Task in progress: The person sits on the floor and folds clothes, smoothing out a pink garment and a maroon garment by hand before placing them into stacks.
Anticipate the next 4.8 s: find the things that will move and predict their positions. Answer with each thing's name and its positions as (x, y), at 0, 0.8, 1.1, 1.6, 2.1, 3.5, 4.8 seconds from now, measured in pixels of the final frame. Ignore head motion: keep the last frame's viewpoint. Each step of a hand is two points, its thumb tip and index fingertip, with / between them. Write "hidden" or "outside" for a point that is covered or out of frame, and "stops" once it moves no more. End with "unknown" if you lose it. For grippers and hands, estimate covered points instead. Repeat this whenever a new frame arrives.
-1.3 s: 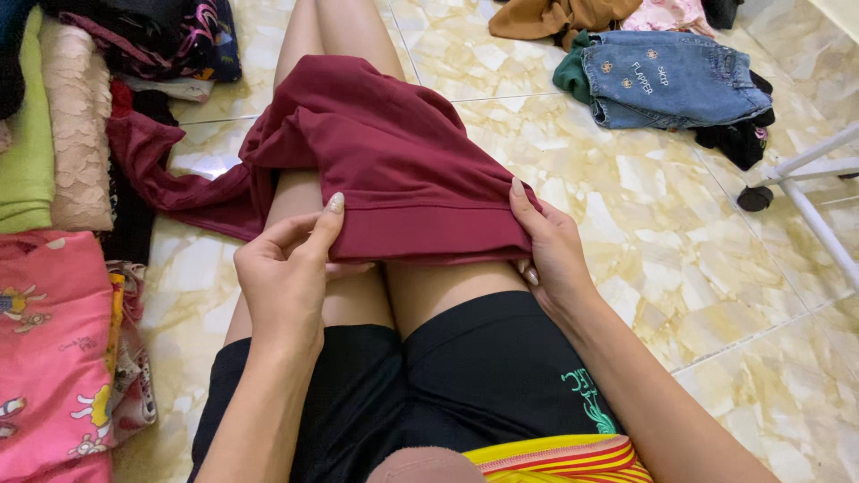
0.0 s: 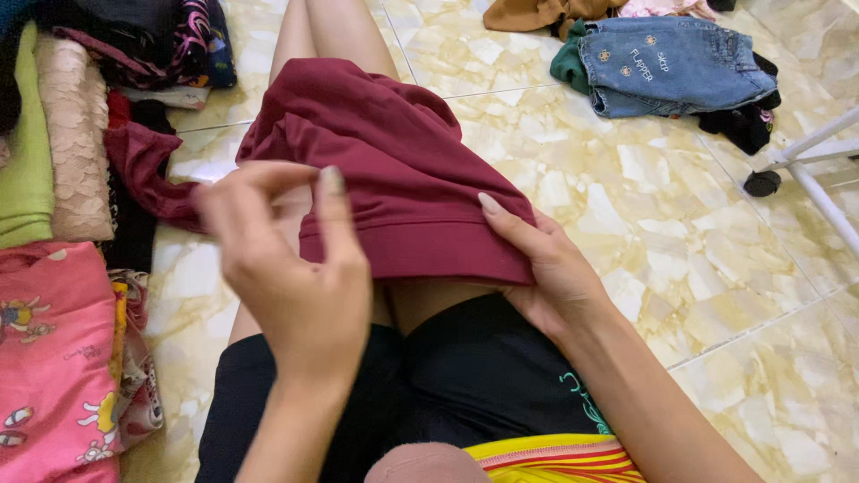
maroon garment: (383, 174) (381, 207) (365, 205) (352, 193) (398, 215) (364, 185) (377, 235)
left hand: (329, 186)/(317, 201) (378, 234)/(403, 226) (371, 245)/(380, 232) (340, 221)/(332, 215) (420, 255)/(411, 240) (242, 223)/(249, 211) (265, 264)/(270, 230)
right hand: (485, 210)/(468, 196) (478, 329)/(429, 301) (459, 308)/(414, 280) (432, 258)/(419, 265) (449, 138)/(457, 156) (496, 153)/(476, 194) (478, 191)/(464, 188)

